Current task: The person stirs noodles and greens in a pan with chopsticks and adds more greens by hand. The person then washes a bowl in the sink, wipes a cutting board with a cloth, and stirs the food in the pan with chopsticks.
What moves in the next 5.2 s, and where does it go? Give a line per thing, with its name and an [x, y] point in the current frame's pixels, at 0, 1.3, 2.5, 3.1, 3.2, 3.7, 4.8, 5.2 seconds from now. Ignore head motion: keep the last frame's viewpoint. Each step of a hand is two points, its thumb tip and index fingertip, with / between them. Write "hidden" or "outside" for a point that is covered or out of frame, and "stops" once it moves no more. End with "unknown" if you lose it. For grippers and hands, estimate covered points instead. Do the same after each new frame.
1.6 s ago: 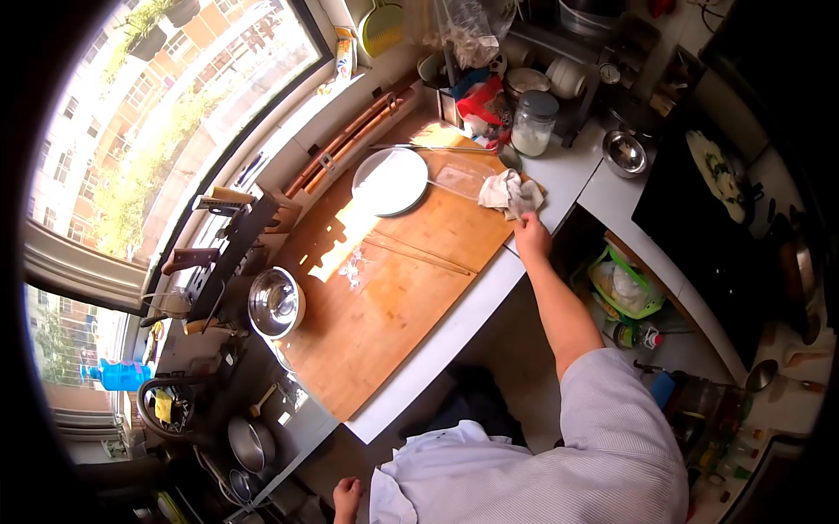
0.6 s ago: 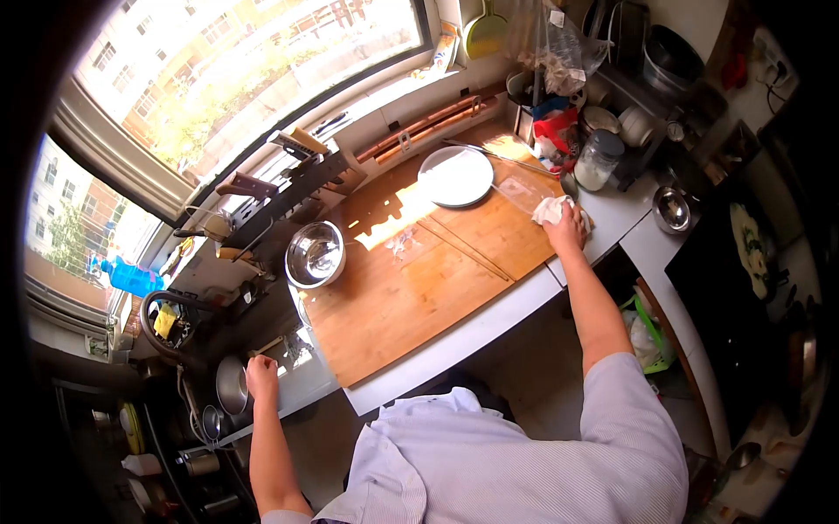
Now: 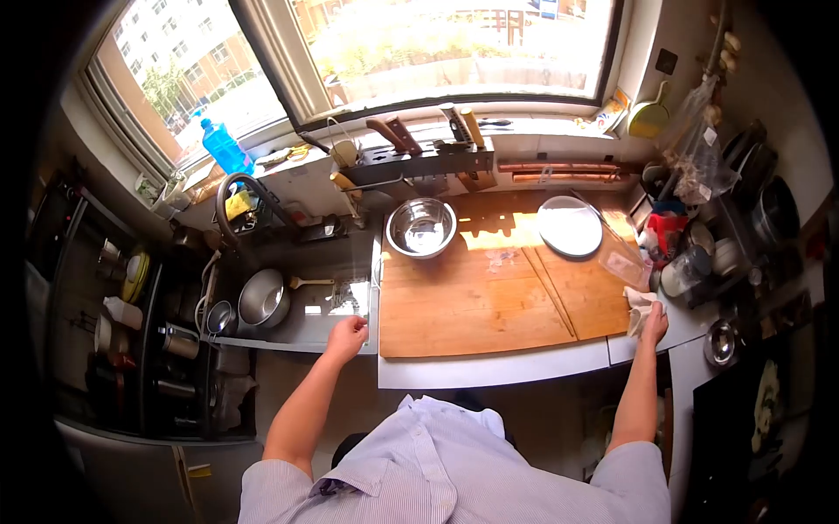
white cloth: [640, 310] [428, 342] [477, 295] [483, 297] stops
red rubber band: hidden hidden hidden hidden hidden [422, 314] [473, 361] [493, 379]
left hand: [365, 329]/[363, 322] [421, 308]/[441, 323] [272, 180]/[269, 175] [276, 169]/[274, 171] [294, 181]/[292, 184] [427, 321]/[426, 316] [405, 304]/[407, 309] [468, 344]/[468, 353]
right hand: [656, 301]/[648, 301] [411, 343]/[422, 315] [455, 317]/[464, 291] [457, 318]/[467, 291] [458, 314]/[469, 289] [425, 318]/[421, 325] [463, 345]/[462, 358] [536, 397]/[523, 417]

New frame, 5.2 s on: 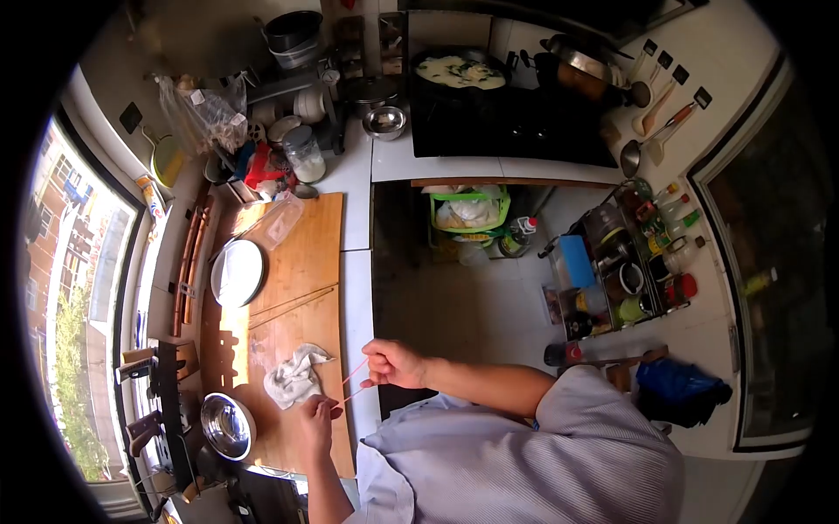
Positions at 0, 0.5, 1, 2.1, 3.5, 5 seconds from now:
pair of wooden chopsticks: [294, 305] [294, 305] [294, 305] [294, 305] [286, 310] [529, 53]
red rubber band: [353, 384] [381, 358] hidden hidden hidden hidden
left hand: [324, 403]/[333, 403] [361, 370]/[358, 373] [400, 271]/[395, 263] [364, 312]/[362, 312] [389, 431]/[392, 422] [366, 279]/[356, 281]
right hand: [367, 346]/[386, 359] [391, 323]/[410, 338] [485, 173]/[483, 162] [516, 134]/[516, 125] [326, 293]/[324, 284] [538, 52]/[533, 54]

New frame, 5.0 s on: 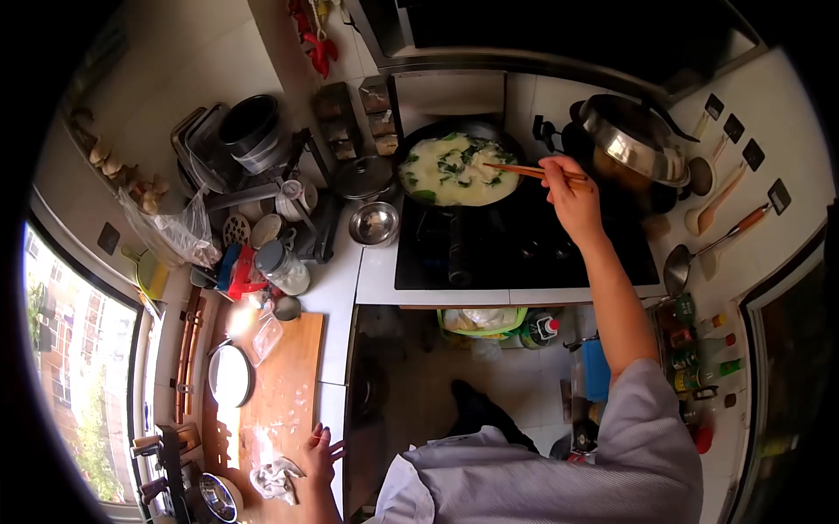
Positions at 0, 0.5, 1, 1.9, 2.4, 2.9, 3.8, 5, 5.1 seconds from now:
pair of wooden chopsticks: [531, 172] [502, 136] [455, 141] [512, 143] [469, 151] [516, 116] [496, 119] [501, 141] [508, 130]
left hand: [327, 432]/[323, 425] [305, 445]/[301, 450] [309, 444]/[307, 448] [305, 421]/[304, 427] [310, 413]/[311, 416] stops
right hand: [548, 168]/[541, 168] [505, 124]/[503, 134] [463, 123]/[459, 133] [522, 114]/[519, 135] [472, 139]/[472, 144] [523, 99]/[526, 109] [506, 108]/[506, 115] [500, 135]/[501, 141] [517, 118]/[517, 127]

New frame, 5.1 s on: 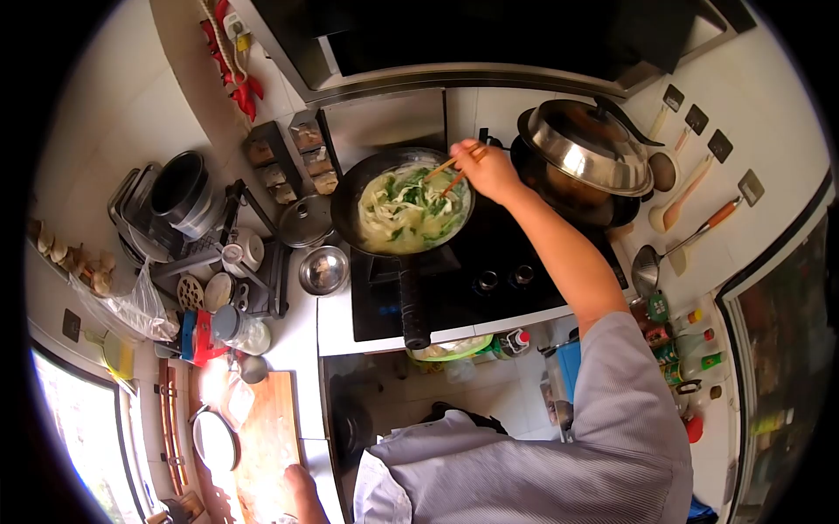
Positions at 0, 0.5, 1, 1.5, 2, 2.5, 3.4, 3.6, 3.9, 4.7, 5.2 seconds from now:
pair of wooden chopsticks: [448, 172] [439, 192] [445, 171] [415, 189] [419, 193] [463, 169] [421, 174] [410, 185] [403, 187] [441, 176] [414, 193]
right hand: [458, 149]/[459, 158] [454, 151]/[449, 171] [453, 142]/[449, 158] [432, 144]/[426, 165] [415, 175]/[416, 177] [469, 131]/[473, 147] [431, 148]/[430, 159] [419, 154]/[417, 169] [418, 144]/[416, 161] [445, 149]/[446, 161] [424, 154]/[422, 170]

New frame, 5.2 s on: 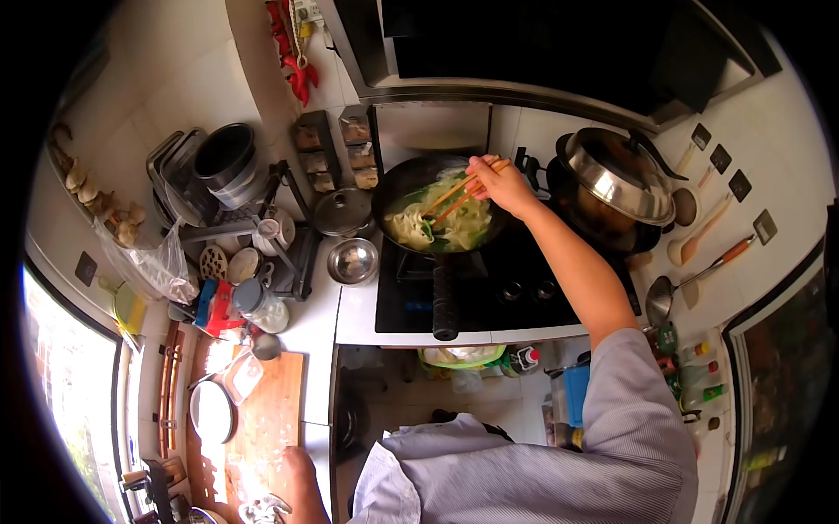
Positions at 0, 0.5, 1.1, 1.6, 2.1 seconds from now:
pair of wooden chopsticks: [459, 195] [486, 203] [544, 218] [559, 287] [566, 331]
left hand: [296, 453]/[293, 453] [296, 454]/[293, 452] [294, 454]/[294, 455] [315, 428]/[313, 432] [347, 400]/[345, 404]
right hand: [473, 160]/[469, 176] [483, 184]/[484, 187] [559, 199]/[556, 205] [569, 307]/[569, 294] [520, 312]/[515, 292]

